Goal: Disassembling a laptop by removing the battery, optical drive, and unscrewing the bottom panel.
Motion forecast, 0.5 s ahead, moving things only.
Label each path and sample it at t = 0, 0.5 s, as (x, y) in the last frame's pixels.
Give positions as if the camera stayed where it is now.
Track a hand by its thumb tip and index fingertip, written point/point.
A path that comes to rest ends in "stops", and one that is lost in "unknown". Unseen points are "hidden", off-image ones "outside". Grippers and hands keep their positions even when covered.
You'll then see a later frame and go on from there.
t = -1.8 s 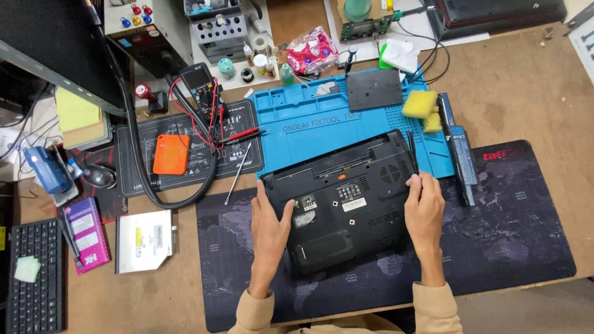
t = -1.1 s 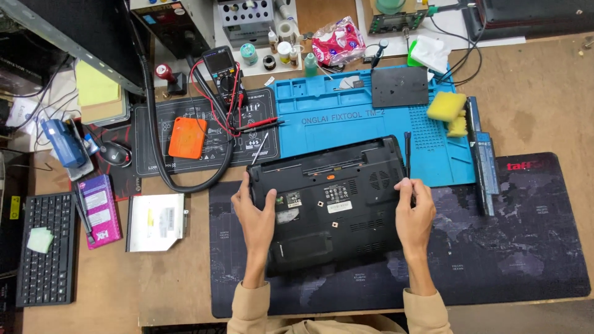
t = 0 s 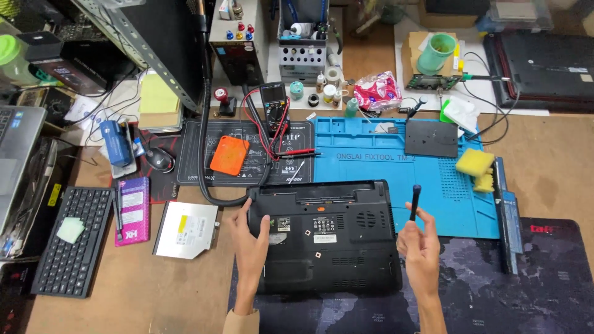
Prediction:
left hand: (265, 217)/(249, 200) (306, 209)/(297, 189)
right hand: (410, 223)/(406, 204) (413, 211)/(417, 203)

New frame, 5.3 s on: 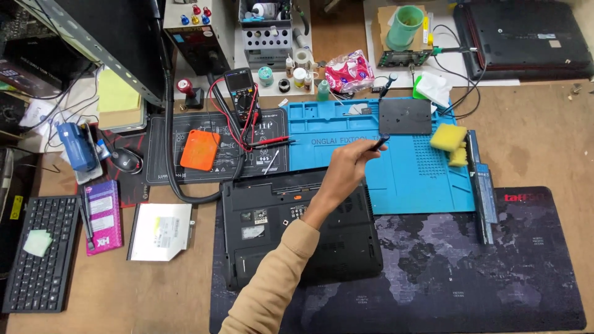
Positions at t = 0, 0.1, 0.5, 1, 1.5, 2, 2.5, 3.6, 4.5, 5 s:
black precision screwdriver with blue cap: (373, 148) (376, 146) (377, 142) (384, 145) (382, 149) (379, 149) (380, 149) (381, 152) (397, 151) (441, 147)
left hand: (370, 149)/(385, 144) (372, 150)/(386, 144) (371, 147)/(382, 144) (386, 157)/(383, 153) (385, 156)/(383, 148) (380, 153)/(377, 152) (381, 154)/(381, 153) (382, 157)/(374, 156) (353, 175)/(352, 163) (340, 143)/(337, 145)

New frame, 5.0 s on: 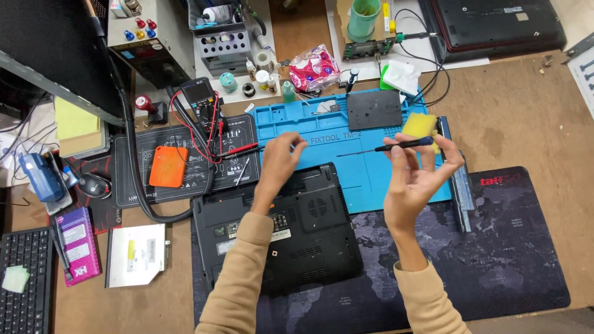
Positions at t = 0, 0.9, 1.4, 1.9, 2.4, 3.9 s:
black upside-down laptop: (276, 231) (276, 234) (277, 232) (276, 234) (277, 232) (288, 247)
black precision screwdriver with blue cap: (397, 146) (353, 264) (319, 297) (314, 304) (315, 307) (347, 283)
left hand: (308, 144)/(305, 146) (289, 161)/(268, 175) (294, 173)/(279, 181) (294, 171)/(279, 182) (294, 170)/(281, 183) (238, 192)/(236, 200)
right hand: (396, 148)/(434, 137) (345, 259)/(336, 249) (299, 293)/(293, 299) (296, 297)/(289, 293) (296, 299)/(290, 296) (330, 265)/(334, 254)

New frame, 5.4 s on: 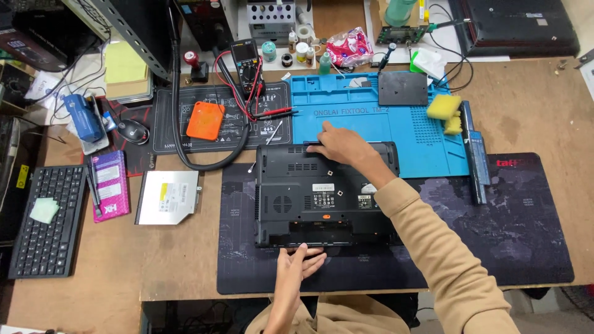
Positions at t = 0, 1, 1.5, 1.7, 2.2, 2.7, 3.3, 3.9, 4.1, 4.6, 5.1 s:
black precision screwdriver with blue cap: hidden (356, 142) (348, 147) (342, 149) (345, 146) (345, 145) (343, 142) (341, 145) (343, 147) (404, 133) (432, 141)
left hand: (303, 239)/(302, 247) (341, 153)/(347, 130) (343, 159)/(353, 140) (341, 158)/(353, 139) (338, 156)/(355, 138) (339, 154)/(357, 146) (338, 155)/(352, 153) (338, 156)/(350, 150) (340, 155)/(354, 147) (390, 145)/(402, 134) (420, 146)/(431, 142)
right hand: (308, 146)/(326, 144) (358, 144)/(377, 126) (346, 153)/(360, 137) (338, 155)/(352, 140) (341, 148)/(353, 142) (339, 147)/(349, 141) (343, 146)/(347, 142) (342, 150)/(348, 141) (339, 152)/(349, 143) (409, 132)/(425, 119) (438, 140)/(453, 129)

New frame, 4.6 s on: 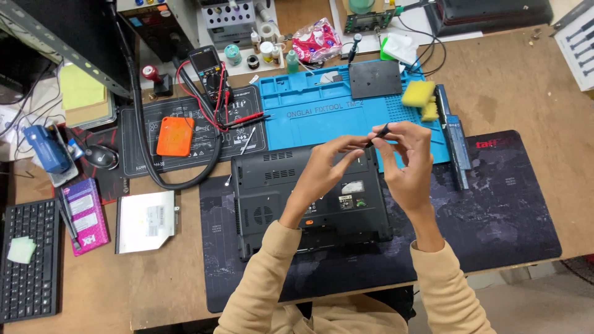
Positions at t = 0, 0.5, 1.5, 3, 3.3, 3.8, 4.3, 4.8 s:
black precision screwdriver with blue cap: (373, 139) (404, 142) (403, 148) (401, 142) (403, 145) (408, 140) (403, 141) (396, 147)
left hand: (361, 152)/(372, 139) (394, 147)/(404, 142) (391, 151)/(405, 144) (399, 152)/(409, 151) (402, 152)/(398, 147) (402, 151)/(407, 151) (402, 150)/(404, 149) (394, 153)/(390, 155)
right hand: (377, 138)/(391, 124) (409, 141)/(423, 129) (396, 142)/(419, 138) (403, 140)/(413, 140) (402, 143)/(416, 139) (409, 140)/(419, 136) (405, 142)/(416, 135) (394, 148)/(411, 142)

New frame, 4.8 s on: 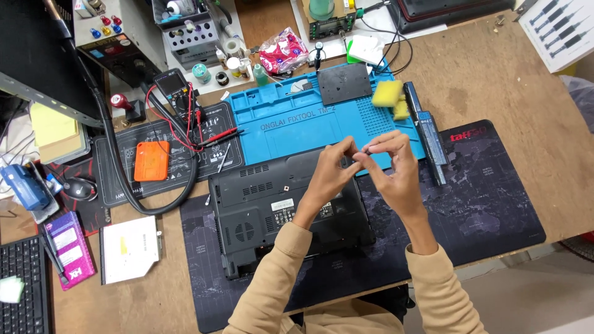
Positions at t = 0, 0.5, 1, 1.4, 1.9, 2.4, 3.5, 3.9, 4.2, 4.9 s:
black precision screwdriver with blue cap: (363, 153) (362, 148) (359, 151) (360, 152) (369, 148) (400, 141) (308, 134) (274, 97) (275, 101) (331, 150)
left hand: (364, 158)/(360, 161) (366, 159)/(368, 155) (361, 156)/(360, 153) (361, 157)/(361, 151) (359, 166)/(355, 152) (340, 166)/(341, 164) (289, 146)/(299, 140) (254, 157)/(263, 149) (247, 167)/(254, 158) (220, 215)/(210, 206)
right hand: (359, 155)/(373, 149) (365, 149)/(373, 142) (359, 153)/(367, 141) (357, 153)/(370, 145) (369, 147)/(385, 133) (402, 137)/(428, 123) (297, 136)/(303, 135) (257, 97)/(257, 97) (255, 101)/(258, 102) (286, 176)/(310, 152)

